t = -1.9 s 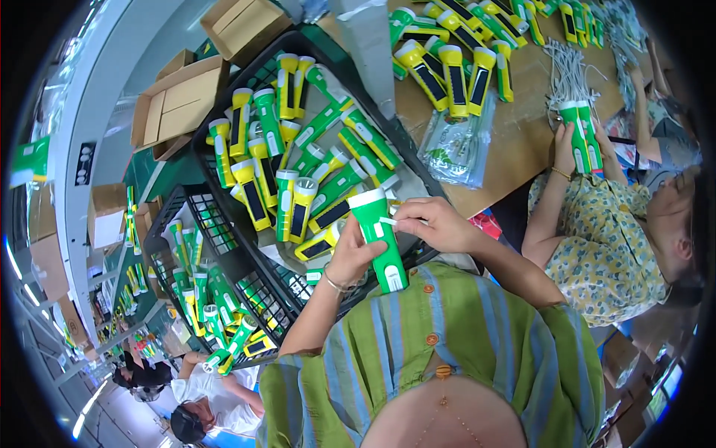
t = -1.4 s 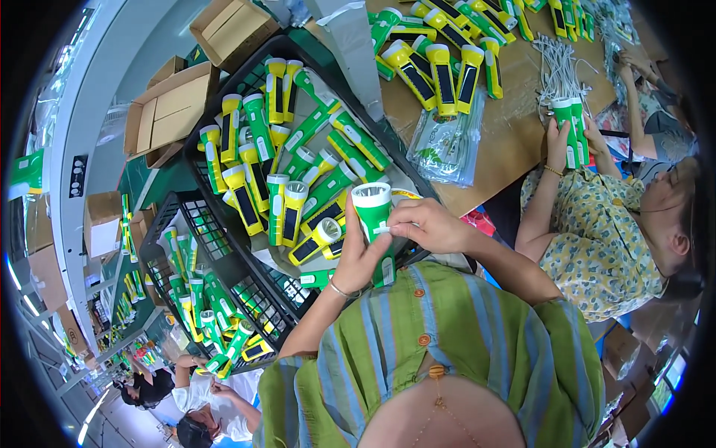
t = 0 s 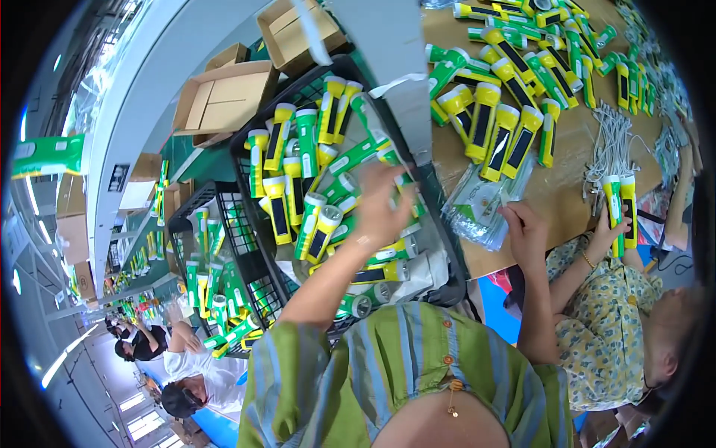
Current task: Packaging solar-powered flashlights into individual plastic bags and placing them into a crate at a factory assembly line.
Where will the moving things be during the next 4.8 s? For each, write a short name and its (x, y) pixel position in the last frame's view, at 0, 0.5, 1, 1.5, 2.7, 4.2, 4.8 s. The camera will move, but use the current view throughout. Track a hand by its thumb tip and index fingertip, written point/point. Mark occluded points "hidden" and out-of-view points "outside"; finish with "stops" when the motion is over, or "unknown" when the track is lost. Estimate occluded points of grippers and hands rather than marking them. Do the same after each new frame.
green and yellow flashlight: (321, 234) (328, 216) (384, 245) (386, 242) (462, 189) (452, 128) (452, 128)
thin roll of white tape: (502, 209) (407, 244) (417, 241) (423, 237) (505, 206) (412, 237) (425, 231)
left hand: (411, 187)/(402, 162) (335, 233)/(320, 211) (390, 267)/(377, 218) (391, 264)/(380, 216) (476, 190)/(461, 157) (392, 257)/(390, 223) (397, 256)/(392, 228)
right hand: (502, 210)/(500, 209) (406, 264)/(405, 259) (398, 267)/(397, 264) (402, 264)/(402, 259) (488, 215)/(485, 213) (401, 252)/(402, 252) (403, 249)/(410, 243)

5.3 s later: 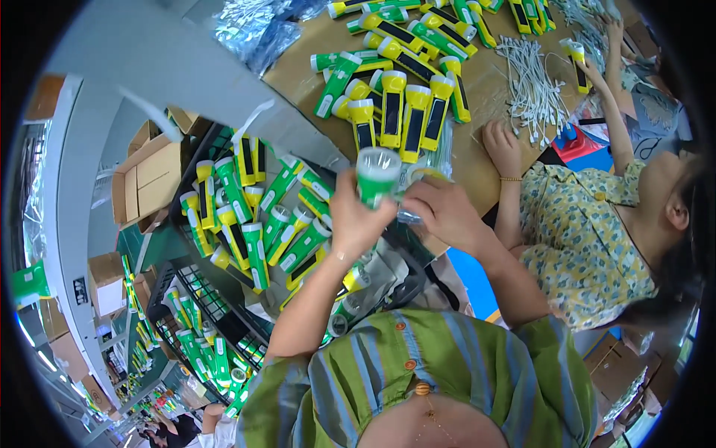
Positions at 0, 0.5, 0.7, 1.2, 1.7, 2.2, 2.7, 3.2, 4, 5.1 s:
green and yellow flashlight: (376, 188) (369, 86) (369, 86) (369, 86) (369, 86) (369, 86) (369, 86) (369, 86) hidden hidden
green and yellow flashlight: (256, 255) (256, 255) (257, 256) (304, 246) (326, 243) (324, 243) (330, 247) (362, 172) hidden (398, 104)
green and yellow flashlight: (234, 235) (234, 235) (234, 235) (234, 235) (234, 235) (234, 235) (234, 235) (234, 235) hidden (328, 324)
thin roll of white tape: (428, 183) (426, 167) (422, 185) (330, 240) (350, 234) (360, 233) (363, 235) (415, 199) (396, 227) (373, 276)
left hand: (389, 195)/(365, 174) (398, 127)/(366, 99) (292, 239)/(269, 229) (316, 250)/(295, 225) (341, 266)/(317, 231) (337, 260)/(322, 242) (341, 262)/(322, 236) (383, 167)/(361, 155) (243, 233)/(228, 232) (330, 287)/(331, 263)
right hand: (405, 205)/(408, 200) (422, 178)/(425, 176) (418, 199)/(421, 196) (335, 258)/(332, 254) (343, 255)/(340, 252) (342, 260)/(345, 253) (348, 258)/(348, 246) (397, 229)/(400, 224) (397, 251)/(394, 246) (376, 298)/(377, 291)

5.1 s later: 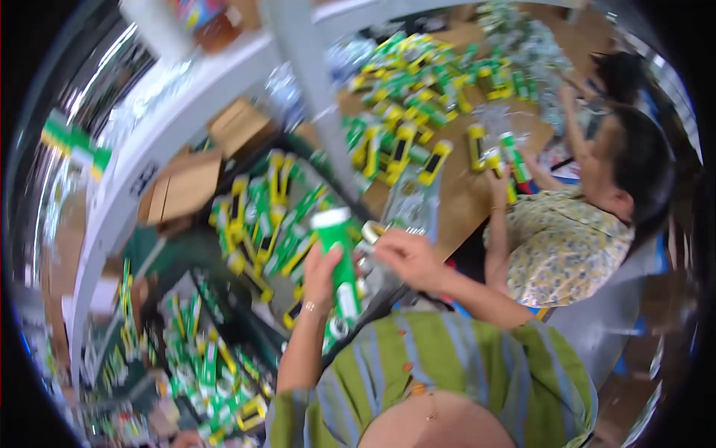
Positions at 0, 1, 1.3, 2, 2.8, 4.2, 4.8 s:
green and yellow flashlight: (339, 263) (354, 245) (371, 240) (379, 154) stops
green and yellow flashlight: hidden (281, 253) (281, 253) (281, 253) (333, 246) (386, 195) (374, 120)
thin roll of white tape: (375, 234) (389, 230) (403, 230) (424, 194) (345, 220) (419, 191) (419, 192)
left hand: (340, 250)/(341, 240) (365, 262)/(347, 240) (381, 241)/(368, 220) (380, 174)/(361, 152) (334, 245)/(324, 225) (396, 195)/(380, 184) (339, 225)/(330, 209)
right hand: (377, 253)/(377, 251) (373, 249)/(377, 244) (394, 243)/(395, 240) (421, 199)/(424, 197) (349, 232)/(347, 232) (406, 204)/(407, 203) (418, 196)/(421, 196)

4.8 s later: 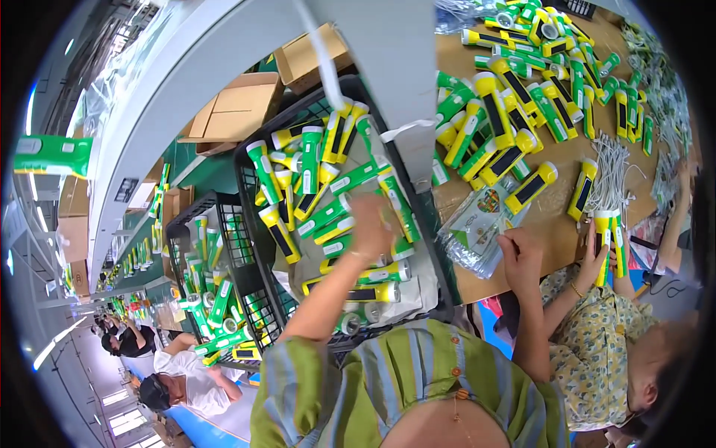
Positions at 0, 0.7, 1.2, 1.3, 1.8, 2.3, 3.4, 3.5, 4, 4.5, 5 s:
green and yellow flashlight: (324, 215) (374, 244) (387, 250) (388, 248) (397, 266) (484, 196) (488, 122) stops
green and yellow flashlight: hidden hidden hidden hidden hidden hidden (359, 252) (369, 260) (398, 255) (402, 255) (430, 256)
thin roll of white tape: (505, 233) (402, 247) (423, 248) (425, 246) (438, 252) (526, 211) (414, 248) (410, 251) (424, 263) (438, 256) (478, 256)
left hand: (399, 218)/(395, 196) (379, 267)/(367, 225) (388, 268)/(380, 233) (388, 266)/(382, 234) (402, 270)/(400, 241) (495, 190)/(484, 167) (345, 247)/(365, 226) (356, 255)/(383, 236) (398, 279)/(396, 234) (399, 270)/(393, 242) (442, 259)/(440, 230)
right hand: (501, 238)/(504, 239) (390, 268)/(390, 264) (398, 268)/(399, 264) (397, 268)/(400, 263) (410, 271)/(420, 260) (501, 228)/(503, 224) (410, 267)/(411, 263) (407, 268)/(407, 265) (408, 281)/(408, 277) (415, 268)/(415, 261) (456, 271)/(460, 263)

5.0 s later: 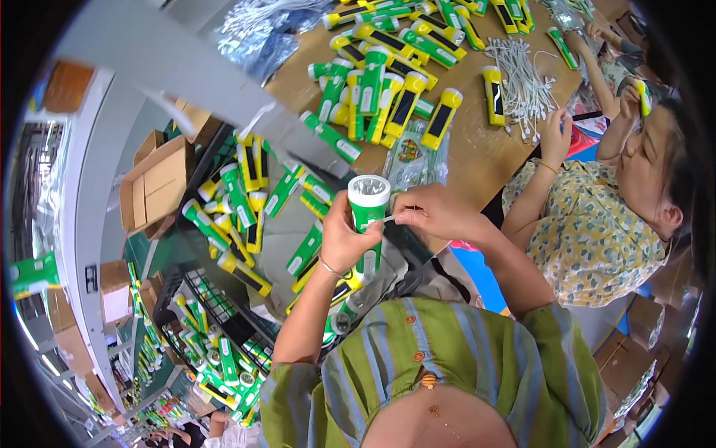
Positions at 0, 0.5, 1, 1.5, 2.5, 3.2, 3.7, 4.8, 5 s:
green and yellow flashlight: (368, 222) (369, 79) (393, 89) stops
green and yellow flashlight: (305, 250) (308, 248) (311, 246) (311, 250) (338, 247) (407, 134) (404, 113) stops
thin roll of white tape: (412, 200) (433, 150) (406, 196) (354, 229) (371, 226) (448, 129) (447, 159) (352, 213) (353, 210)
left hand: (380, 219)/(366, 195) (368, 59)/(344, 64) (314, 263)/(310, 250) (321, 252)/(307, 231) (352, 257)/(336, 237) (421, 118)/(394, 100) (412, 155)/(405, 127) (341, 251)/(308, 220) (341, 251)/(312, 222)
right hand: (398, 223)/(399, 215) (423, 166)/(426, 162) (409, 204)/(414, 203) (349, 255)/(347, 251) (350, 250)/(359, 237) (432, 152)/(435, 147) (444, 168)/(449, 167) (345, 250)/(342, 246) (343, 246)/(342, 241)

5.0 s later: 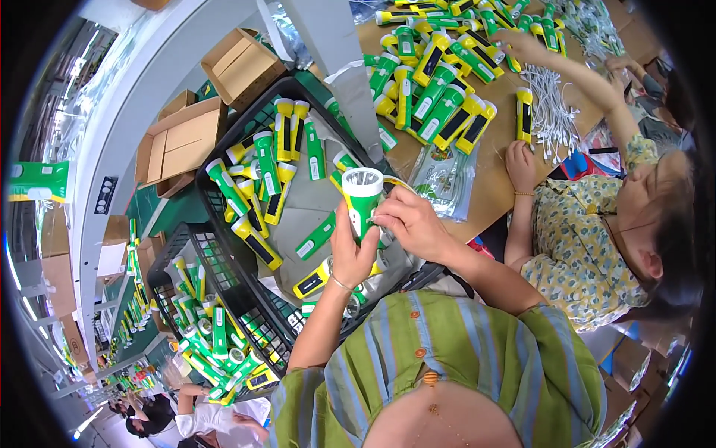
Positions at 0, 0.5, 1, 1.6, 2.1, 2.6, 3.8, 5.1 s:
green and yellow flashlight: (361, 204) (367, 213) (394, 209) (398, 97) hidden hidden hidden hidden
green and yellow flashlight: (314, 149) (314, 149) (314, 149) (314, 149) (310, 151) (340, 235) (343, 271) hidden
thin roll of white tape: (395, 188) (402, 198) (437, 191) (467, 166) (425, 191) (362, 205) (390, 227) (476, 176)
left hand: (375, 226)/(351, 195) (371, 230)/(359, 202) (403, 205)/(389, 181) (424, 73)/(394, 53) (319, 145)/(303, 142) (357, 234)/(335, 198) (374, 250)/(358, 224) (351, 171)/(341, 161)
right hand: (380, 220)/(380, 216) (381, 227)/(386, 213) (420, 214)/(419, 210) (459, 180)/(462, 179) (429, 205)/(429, 203) (362, 227)/(359, 224) (389, 240)/(394, 235) (479, 187)/(481, 189)

